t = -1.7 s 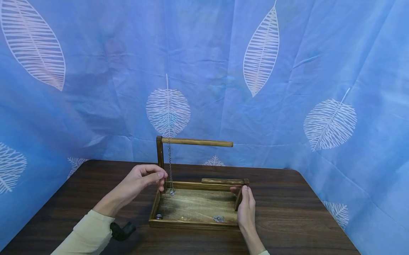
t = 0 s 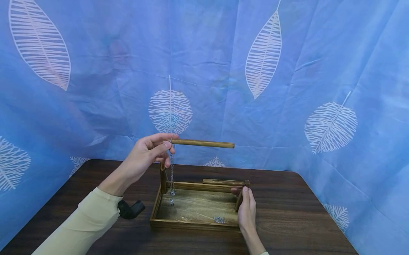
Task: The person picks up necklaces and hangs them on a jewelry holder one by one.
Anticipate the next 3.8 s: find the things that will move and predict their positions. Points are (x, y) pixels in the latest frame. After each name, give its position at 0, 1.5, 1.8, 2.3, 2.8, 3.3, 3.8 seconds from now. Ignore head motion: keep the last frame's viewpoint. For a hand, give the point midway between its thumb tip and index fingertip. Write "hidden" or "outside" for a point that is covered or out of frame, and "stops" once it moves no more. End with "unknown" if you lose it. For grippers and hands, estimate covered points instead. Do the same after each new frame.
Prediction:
thin silver necklace with round pendant: (172, 178) (179, 171) (187, 171) (197, 172) (208, 175) (215, 175) (223, 176)
left hand: (180, 139) (189, 134) (197, 136) (211, 140) (223, 143) (233, 145) (241, 147)

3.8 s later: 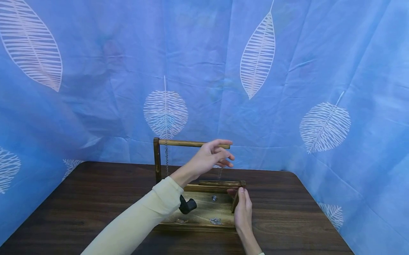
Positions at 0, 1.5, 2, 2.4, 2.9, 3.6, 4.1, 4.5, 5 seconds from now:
thin silver necklace with round pendant: (219, 177) (223, 174) (215, 172) (205, 172) (192, 172) (175, 172) (173, 173) (176, 174) (179, 170)
left hand: (237, 147) (237, 144) (230, 142) (219, 141) (206, 139) (190, 139) (187, 142) (189, 148) (190, 157)

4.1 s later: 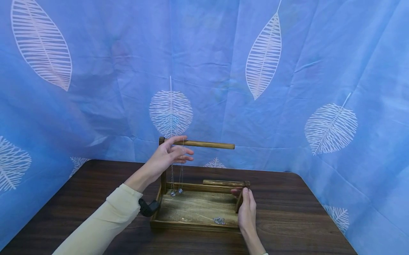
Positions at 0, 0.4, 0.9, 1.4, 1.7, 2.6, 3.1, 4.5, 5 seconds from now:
left hand: (192, 142) (194, 147) (195, 157) (194, 171) (193, 173) (188, 186) (191, 213) (188, 219) (188, 220)

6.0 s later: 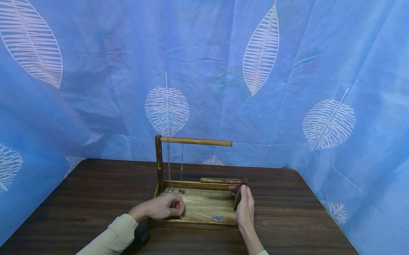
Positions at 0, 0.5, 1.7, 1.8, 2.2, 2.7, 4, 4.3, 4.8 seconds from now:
thin gold necklace with small pendant: (181, 217) (181, 211) (178, 194) (178, 189) (179, 180) (184, 174) (177, 164) (177, 167) (185, 167)
left hand: (187, 214) (186, 200) (187, 168) (187, 165) (187, 156) (187, 146) (187, 146) (189, 143) (192, 141)

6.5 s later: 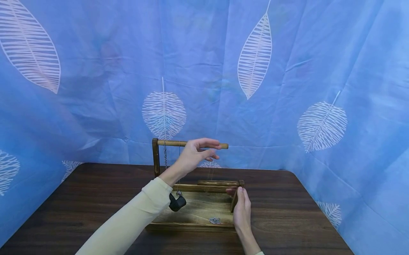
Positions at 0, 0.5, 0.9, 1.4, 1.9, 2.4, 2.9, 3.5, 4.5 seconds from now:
thin gold necklace with small pendant: (212, 171) (222, 173) (226, 171) (229, 167) (224, 166) (223, 166) (213, 165) (202, 163) (187, 166)
left hand: (223, 147) (235, 150) (239, 150) (242, 145) (238, 143) (236, 142) (225, 140) (213, 139) (198, 139)

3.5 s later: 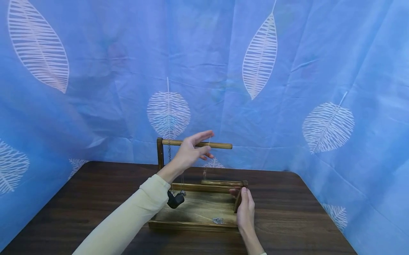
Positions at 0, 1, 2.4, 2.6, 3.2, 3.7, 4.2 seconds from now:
thin gold necklace with small pendant: (206, 163) (191, 166) (196, 163) (196, 164) (195, 166) stops
left hand: (217, 139) (202, 139) (203, 173) (204, 177) stops

